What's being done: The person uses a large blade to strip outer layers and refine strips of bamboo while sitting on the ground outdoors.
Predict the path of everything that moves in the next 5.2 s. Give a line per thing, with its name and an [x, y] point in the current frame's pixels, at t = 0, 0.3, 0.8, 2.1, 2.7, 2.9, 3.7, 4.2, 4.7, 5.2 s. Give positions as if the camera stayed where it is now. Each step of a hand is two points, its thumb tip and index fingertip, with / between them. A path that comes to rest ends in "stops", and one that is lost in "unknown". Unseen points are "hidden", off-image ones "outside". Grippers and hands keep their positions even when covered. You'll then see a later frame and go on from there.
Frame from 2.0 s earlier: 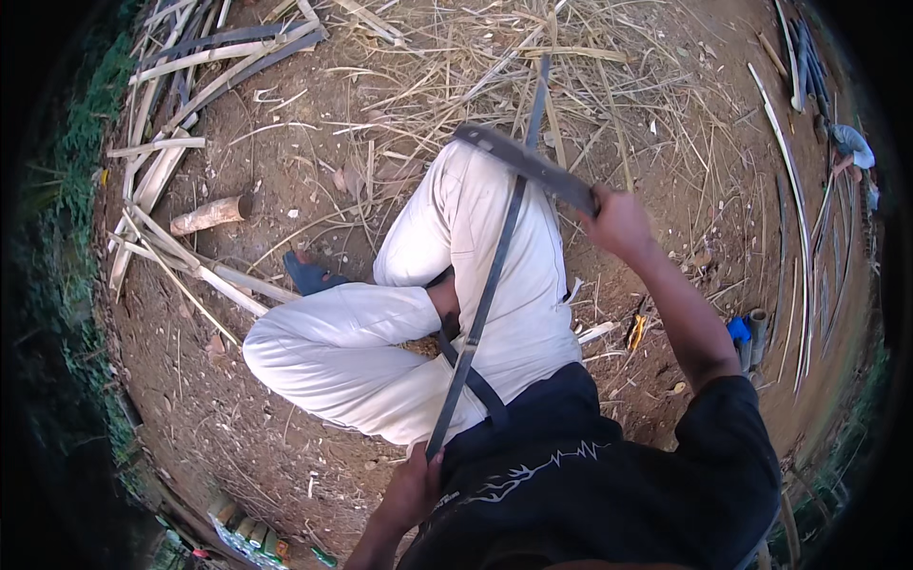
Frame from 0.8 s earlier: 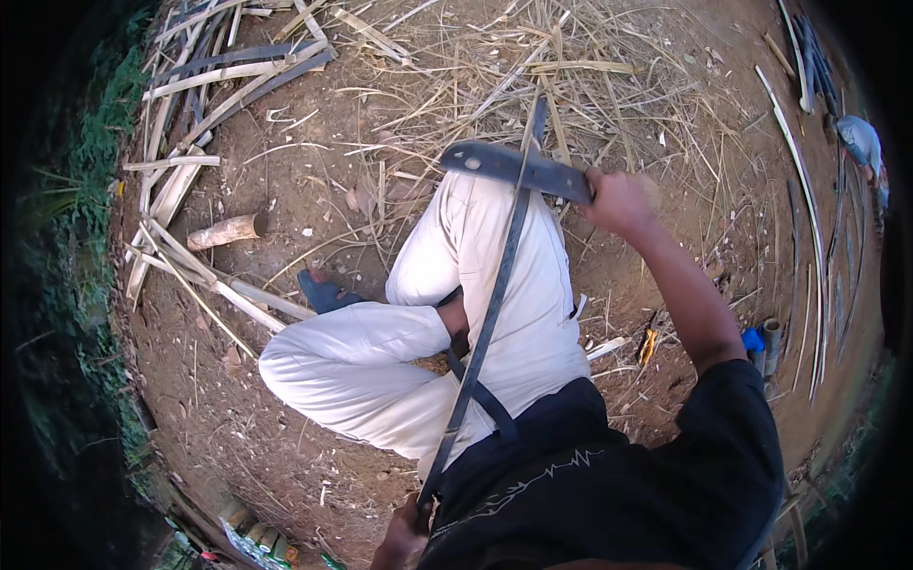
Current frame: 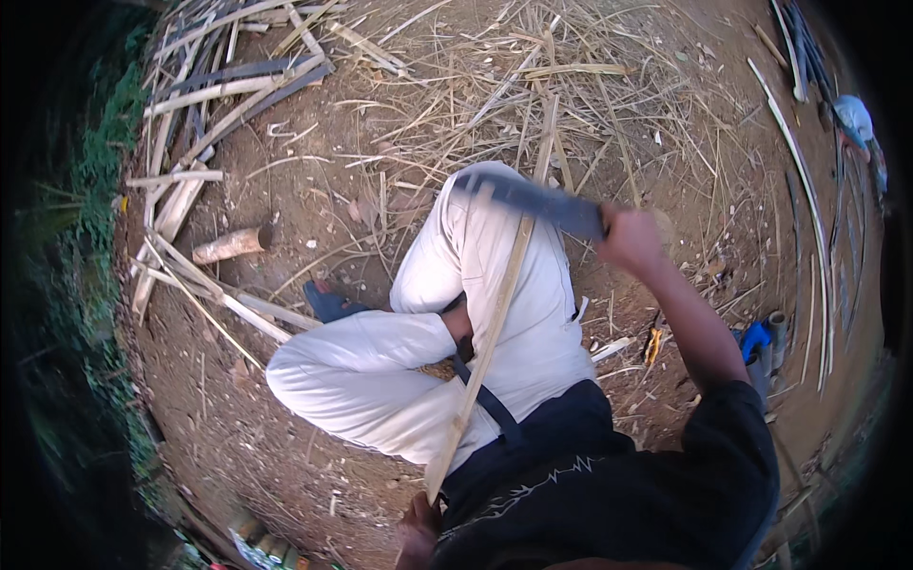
large machete blade with holes: [539, 202] [528, 225] [557, 109] [471, 383] [517, 173] [485, 298] [493, 202] [502, 181] [569, 77] [584, 210]
shaved bamboo strip with dark skin: [498, 316] [506, 310] [511, 310] [481, 277] [484, 295] [487, 276] [473, 297] [477, 301] [489, 302] [464, 294]
left hand: [440, 502]/[425, 495] [454, 500]/[439, 496] [450, 494]/[442, 486] [452, 420]/[447, 439] [435, 441]/[449, 483] [433, 443]/[450, 484] [432, 479]/[445, 497] [433, 476]/[451, 493] [438, 486]/[449, 496] [412, 416]/[447, 457]
right hand: [596, 234]/[607, 221] [591, 228]/[596, 211] [600, 147]/[610, 140] [545, 366]/[545, 346] [566, 238]/[580, 228] [560, 290]/[565, 273] [555, 195]/[565, 184] [561, 179]/[569, 168] [594, 119]/[608, 124] [586, 235]/[597, 241]

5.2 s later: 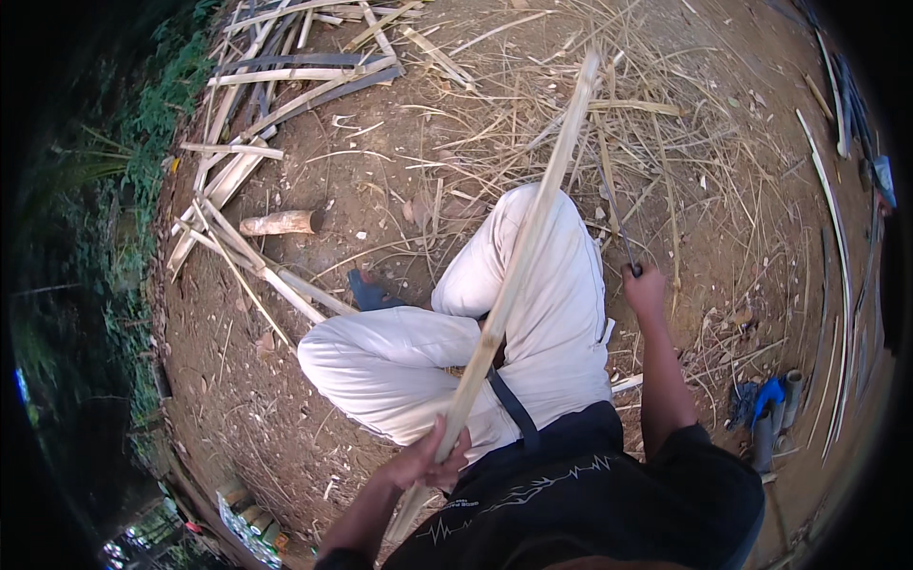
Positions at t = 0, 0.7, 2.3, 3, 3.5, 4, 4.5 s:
large machete blade with holes: [626, 242] hidden [601, 243] [619, 233] [537, 311] stops
shaved bamboo strip with dark skin: [505, 302] [273, 216] [469, 265] [505, 256] [555, 277] [566, 274] [571, 281]
left hand: [436, 407]/[459, 453] [299, 261]/[385, 249] [410, 391]/[448, 426] [476, 330]/[496, 358] [520, 348]/[529, 374] [530, 351]/[534, 379] [531, 368]/[533, 395]
right hand: [624, 267]/[634, 274] [549, 234]/[547, 220] [609, 298]/[628, 274] [629, 298]/[647, 290] [596, 340]/[614, 317] [607, 322]/[613, 305] [607, 329]/[616, 315]

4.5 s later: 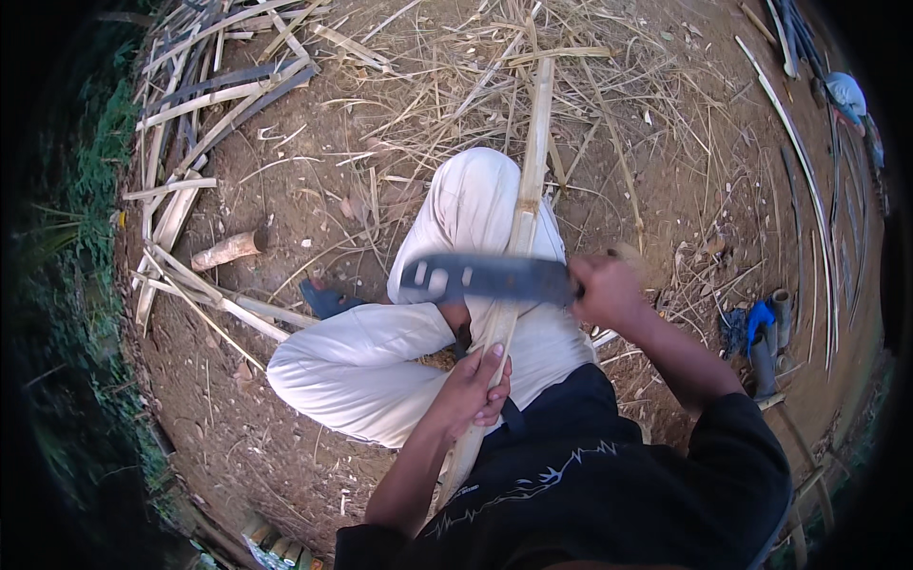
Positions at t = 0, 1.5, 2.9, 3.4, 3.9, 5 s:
large machete blade with holes: [496, 278] [467, 222] [458, 192] [551, 140] [533, 171] [533, 171]
shaved bamboo strip with dark skin: [522, 245] [460, 285] [462, 281] [361, 299] [220, 252] [224, 303]
left hand: [499, 345]/[509, 372] [463, 419]/[478, 439] [452, 470]/[465, 488] [392, 416]/[417, 432] [242, 273]/[276, 267] [232, 329]/[235, 296]
right hand: [574, 286]/[580, 270] [559, 253]/[555, 231] [525, 173]/[535, 156] [571, 180]/[589, 186] [521, 217]/[517, 207] [441, 347]/[424, 312]

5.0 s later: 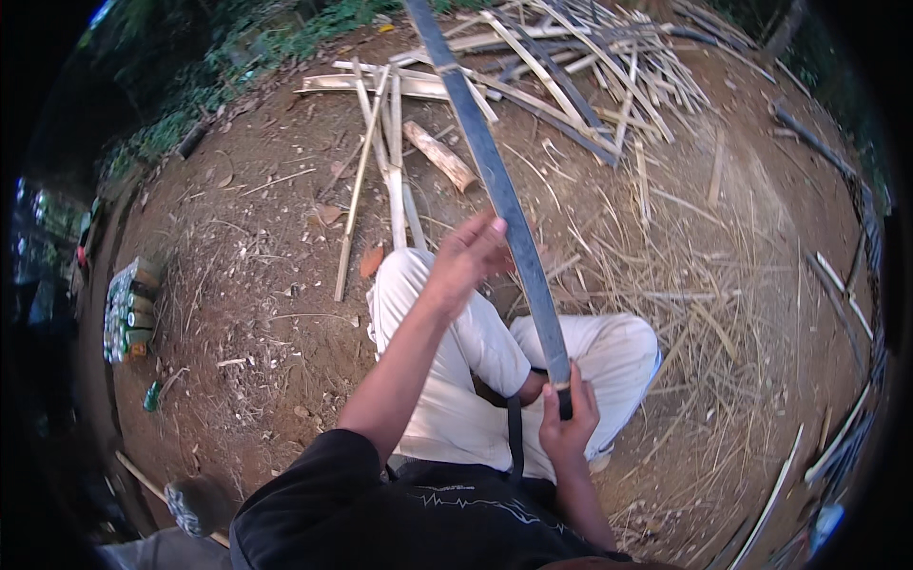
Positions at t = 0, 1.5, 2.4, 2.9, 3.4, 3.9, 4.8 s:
large machete blade with holes: [655, 370] [643, 417] [553, 383] [611, 366] [643, 360] [614, 371] [613, 362]
shaved bamboo strip with dark skin: [502, 199] [566, 380] [563, 401] [558, 403] [555, 403] [556, 402] [556, 391]
left hand: [498, 218]/[502, 205] [526, 401]/[502, 424] [514, 424]/[488, 454] [497, 428]/[466, 459] [495, 427]/[467, 457] [497, 429]/[477, 457] [501, 434]/[484, 439]
right hand: [550, 389]/[573, 362] [629, 436]/[635, 444] [604, 435]/[623, 429] [620, 427]/[637, 426] [637, 417]/[650, 419] [632, 422]/[647, 422] [621, 428]/[639, 429]

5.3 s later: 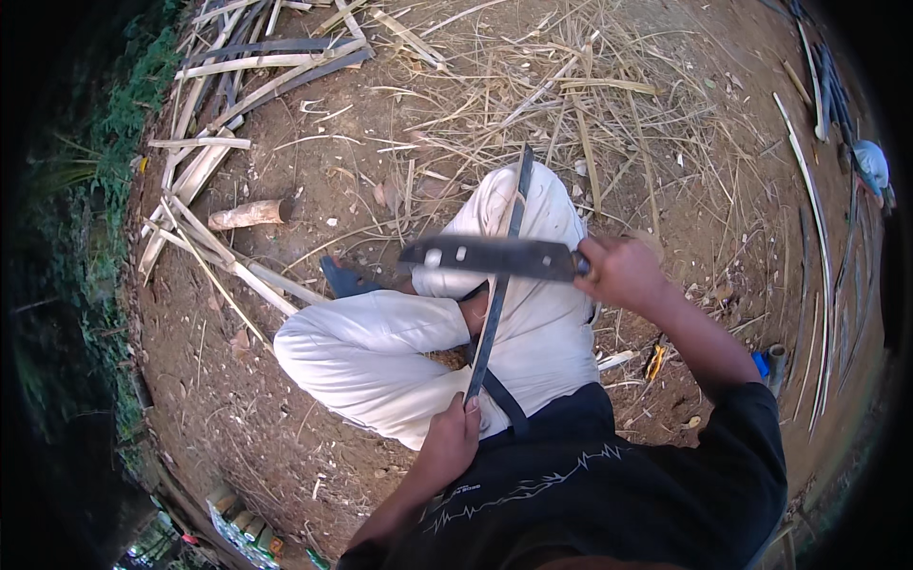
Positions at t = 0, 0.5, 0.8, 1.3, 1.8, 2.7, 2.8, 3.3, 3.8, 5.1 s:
large machete blade with holes: [499, 258] [491, 284] [497, 254] [529, 202] [545, 183] [552, 195] [549, 177] [542, 231] [594, 177] [605, 193]
shaved bamboo strip with dark skin: [491, 322] [495, 324] [499, 321] [506, 318] [511, 314] [516, 311] [517, 302] [517, 314] [518, 312] [420, 156]
left hand: [477, 403]/[471, 412] [483, 394]/[479, 401] [488, 392]/[483, 399] [491, 400]/[479, 404] [496, 409]/[481, 407] [493, 405]/[480, 402] [495, 405]/[483, 400] [489, 409]/[479, 408] [488, 409]/[474, 407] [436, 289]/[438, 263]
right hand: [580, 269]/[594, 250] [572, 281]/[581, 258] [577, 260]/[585, 242] [600, 234]/[615, 221] [611, 230]/[625, 219] [616, 230]/[626, 219] [615, 214]/[624, 205] [620, 251]/[629, 239] [639, 207]/[650, 199] [594, 310]/[611, 310]

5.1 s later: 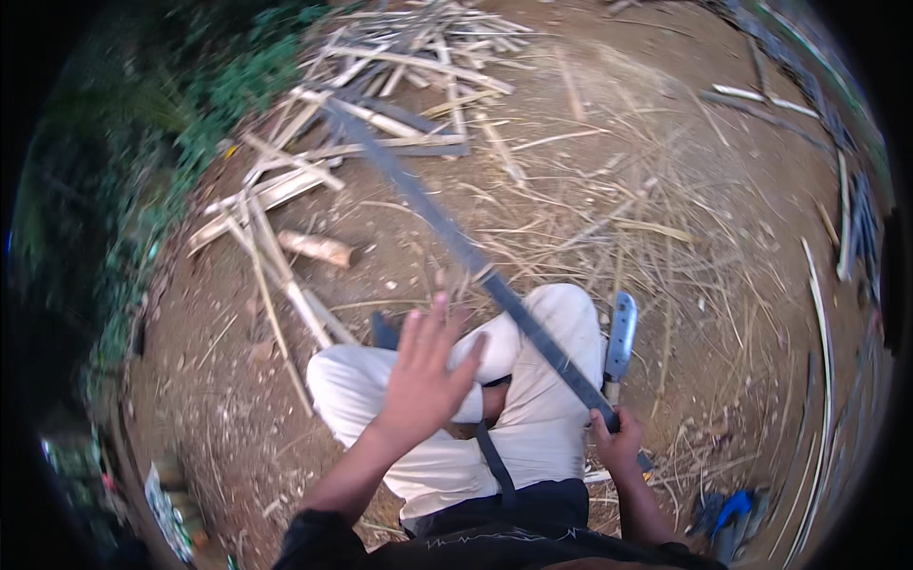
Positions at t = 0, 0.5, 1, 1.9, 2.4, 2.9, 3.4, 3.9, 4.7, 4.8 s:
pair of pale and dark bamboo strips: [379, 147] [379, 147] [379, 147] [379, 147] [356, 156] [328, 182] [314, 186] stops
long bamboo strip, pale with dark back: [357, 111] [357, 111] [357, 111] [357, 111] [357, 111] [357, 111] [357, 111] [348, 139] [319, 320] [316, 339]
long dark bamboo strip: [385, 108] [385, 108] [385, 108] [385, 108] [385, 108] [385, 108] [385, 108] [340, 133] [269, 170] [269, 170]
left hand: [465, 364]/[472, 344] [344, 359]/[329, 344] [322, 367]/[313, 368] [400, 284]/[390, 287] [428, 297]/[417, 296] [429, 299]/[420, 297] [432, 298]/[423, 298] [425, 290]/[418, 293] [274, 303]/[306, 299] [261, 313]/[290, 309]
right hand: [589, 412]/[604, 415] [773, 337]/[781, 348] [555, 372]/[596, 344] [503, 279]/[508, 246] [442, 150]/[448, 133] [424, 188]/[436, 181] [430, 162]/[437, 148] [398, 163]/[405, 176] [512, 393]/[525, 376] [510, 402]/[524, 381]

